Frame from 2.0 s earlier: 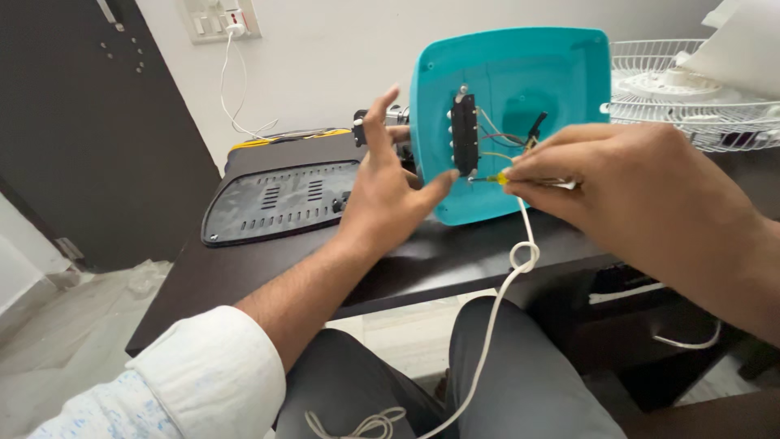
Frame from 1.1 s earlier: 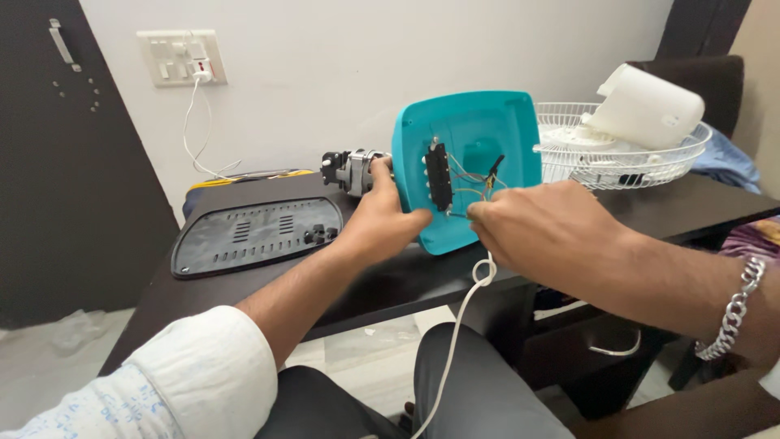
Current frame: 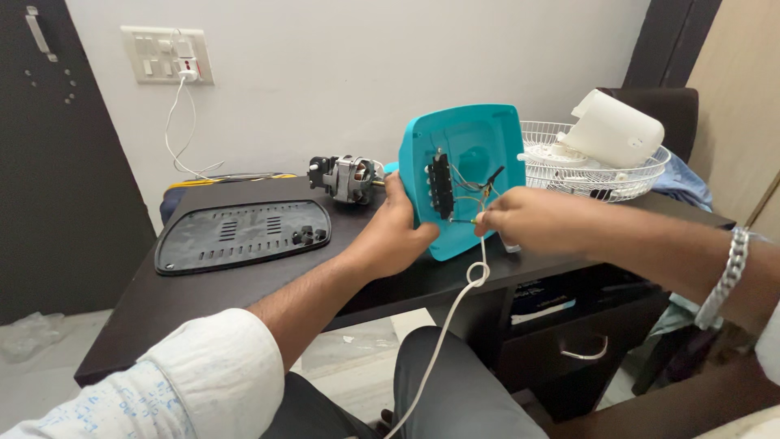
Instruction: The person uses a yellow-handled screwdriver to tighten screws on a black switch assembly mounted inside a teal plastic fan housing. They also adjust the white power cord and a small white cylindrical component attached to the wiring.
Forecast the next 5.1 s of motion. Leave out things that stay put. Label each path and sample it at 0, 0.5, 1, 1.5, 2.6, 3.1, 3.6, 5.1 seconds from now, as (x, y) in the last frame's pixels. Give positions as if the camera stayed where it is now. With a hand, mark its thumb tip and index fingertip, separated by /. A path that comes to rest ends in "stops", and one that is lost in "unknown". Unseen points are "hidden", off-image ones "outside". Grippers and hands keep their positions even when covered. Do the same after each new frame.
yellow-handled screwdriver: (485, 223) (486, 219) (497, 225) (486, 226) (491, 228) (491, 222) (507, 232) (567, 150)
left hand: (433, 224)/(408, 179) (435, 224)/(403, 181) (440, 227)/(410, 182) (440, 225)/(410, 177) (440, 224)/(407, 175) (441, 229)/(412, 172) (432, 224)/(401, 177) (423, 224)/(395, 162)
right hand: (477, 219)/(479, 238) (499, 229)/(483, 207) (493, 217)/(497, 240) (510, 243)/(518, 230) (509, 241)/(476, 204) (485, 221)/(487, 238) (505, 243)/(510, 234) (564, 153)/(564, 172)

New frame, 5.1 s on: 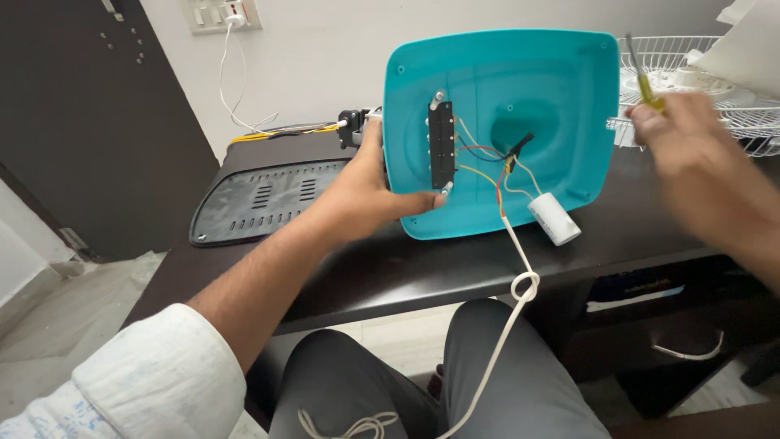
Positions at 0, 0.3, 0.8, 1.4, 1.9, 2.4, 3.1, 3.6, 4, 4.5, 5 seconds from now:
teal plastic fan housing: (500, 132) (492, 129) (493, 129) (496, 128) (498, 132) (498, 129) (497, 125) (494, 125) (477, 131) (452, 127) (452, 127)
yellow-handled screwdriver: (648, 95) (549, 214) (528, 233) (521, 233) (521, 233) (548, 211) (530, 188) (542, 186) (514, 161) (439, 205) (369, 228)
left hand: (440, 203)/(409, 121) (446, 201)/(406, 127) (459, 197)/(415, 130) (462, 200)/(416, 134) (466, 201)/(418, 134) (469, 198)/(436, 136) (470, 198)/(436, 139) (466, 195)/(435, 135) (400, 191)/(395, 132) (377, 251)/(386, 165) (363, 250)/(372, 213)
right hand: (644, 101)/(641, 126) (548, 206)/(533, 233) (518, 205)/(490, 224) (506, 202)/(484, 218) (508, 208)/(485, 217) (545, 193)/(510, 219) (532, 190)/(534, 189) (548, 206)/(542, 187) (524, 172)/(512, 152) (450, 171)/(421, 208) (440, 206)/(421, 234)

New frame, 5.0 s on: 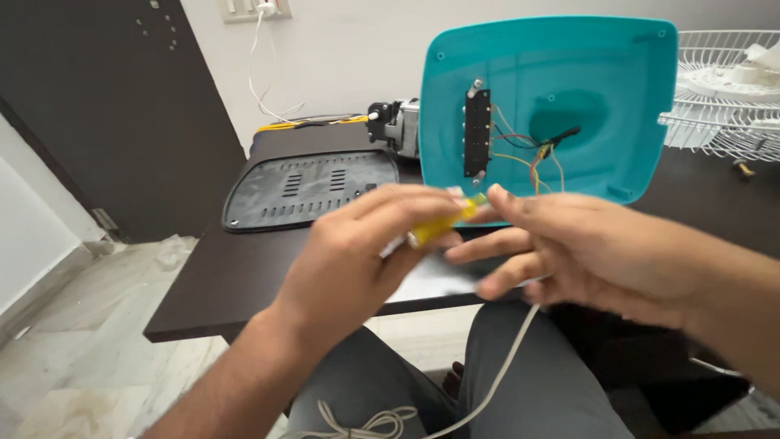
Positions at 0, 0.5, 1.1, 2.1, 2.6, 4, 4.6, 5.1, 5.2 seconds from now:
teal plastic fan housing: (548, 117) (545, 118) (544, 123) (533, 121) (528, 115) (531, 113) (535, 124) (540, 120) (540, 120)
yellow-handled screwdriver: (448, 218) (433, 206) (437, 208) (450, 196) (434, 188) (449, 185) (413, 195) (450, 218) (446, 213)
left hand: (439, 241)/(455, 203) (427, 222)/(437, 195) (425, 223)/(442, 200) (435, 207)/(466, 177) (428, 197)/(441, 182) (447, 193)/(452, 171) (420, 202)/(433, 183) (437, 214)/(457, 202) (433, 213)/(454, 200)
right hand: (516, 200)/(490, 228) (627, 108)/(664, 69) (638, 116)/(623, 112) (631, 123)/(619, 111) (637, 124)/(624, 110) (641, 125)/(622, 114) (635, 133)/(631, 123) (583, 154)/(598, 105) (570, 159)/(583, 107)

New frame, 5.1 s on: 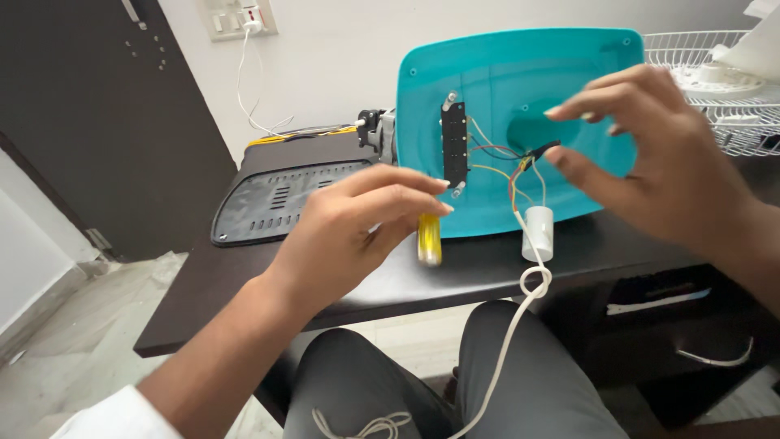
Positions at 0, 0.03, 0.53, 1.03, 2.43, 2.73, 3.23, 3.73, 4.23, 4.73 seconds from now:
yellow-handled screwdriver: (429, 227) (425, 222) (403, 199) (408, 207) (407, 204) (405, 211) (405, 212) (413, 219) (408, 212) (409, 182)
left hand: (417, 223)/(435, 211) (413, 222)/(432, 209) (418, 206)/(420, 184) (425, 208)/(442, 185) (430, 205)/(420, 188) (428, 214)/(421, 197) (428, 218)/(420, 198) (412, 212)/(439, 196) (419, 205)/(429, 194) (435, 181)/(428, 171)
right hand: (559, 159)/(569, 111) (546, 163)/(555, 113) (479, 160)/(476, 115) (511, 90)/(560, 40) (509, 79)/(536, 40) (510, 78)/(536, 39) (509, 78)/(534, 39) (509, 77)/(535, 39) (523, 54)/(533, 40) (540, 49)/(539, 40)

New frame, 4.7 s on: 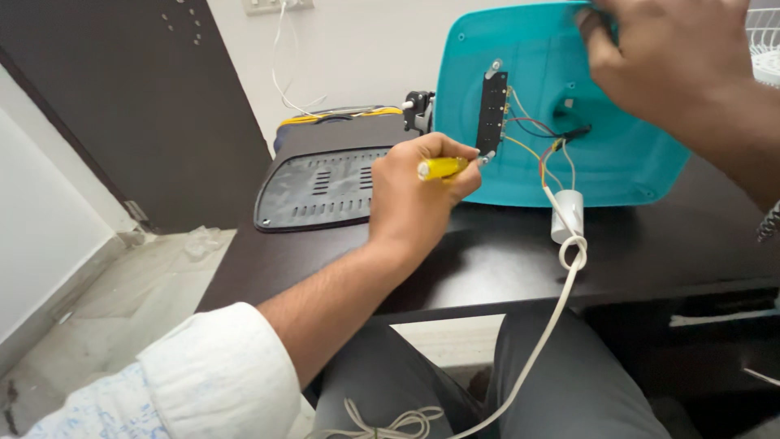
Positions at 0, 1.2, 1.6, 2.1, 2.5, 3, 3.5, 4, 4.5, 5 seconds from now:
teal plastic fan housing: (563, 106) (553, 107) (549, 107) (553, 104) (556, 104) (564, 108) (547, 110) (552, 106) (538, 109) (537, 108)
yellow-handled screwdriver: (450, 166) (442, 190) (443, 188) (443, 162) (417, 128) (557, 113) (777, 6) (740, 36) (723, 50) (721, 43)
left hand: (478, 166)/(471, 155) (464, 185)/(475, 164) (439, 178)/(468, 167) (482, 161)/(461, 156) (477, 135)/(445, 133) (507, 129)/(487, 117) (467, 168)/(446, 169) (466, 172)/(458, 173) (458, 166)/(442, 177) (450, 173)/(443, 173)
right hand: (604, 26)/(604, 15) (550, 60)/(585, 7) (552, 58)/(584, 4) (560, 58)/(589, 4) (552, 65)/outside (555, 129)/(543, 76) (779, 10)/(745, 27) (698, 50)/(678, 67) (672, 66)/(677, 77) (669, 63)/(681, 72)

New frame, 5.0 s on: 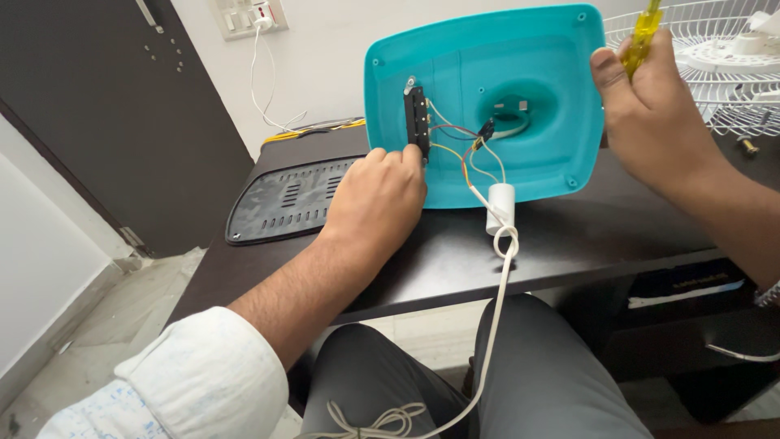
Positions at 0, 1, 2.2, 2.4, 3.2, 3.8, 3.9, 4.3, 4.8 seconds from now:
teal plastic fan housing: (485, 107) (483, 107) (502, 105) (507, 103) (524, 107) stops
yellow-handled screwdriver: (643, 34) (639, 33) (657, 12) (657, 4) (595, 70) (534, 135) (527, 139) (535, 133) (647, 56)
left hand: (413, 175)/(407, 176) (423, 178)/(405, 183) (455, 174)/(438, 171) (465, 183)/(442, 170) (458, 142)/(464, 97) outside (282, 12)/outside (340, 62)/outside (463, 144)/(459, 100)
right hand: (598, 56)/(614, 63) (597, 52)/(614, 60) (620, 40)/(622, 46) (623, 30)/(625, 40) outside/(683, 27) (534, 160)/(507, 115) (530, 169)/(502, 124) (547, 154)/(515, 124) (646, 57)/(611, 60)

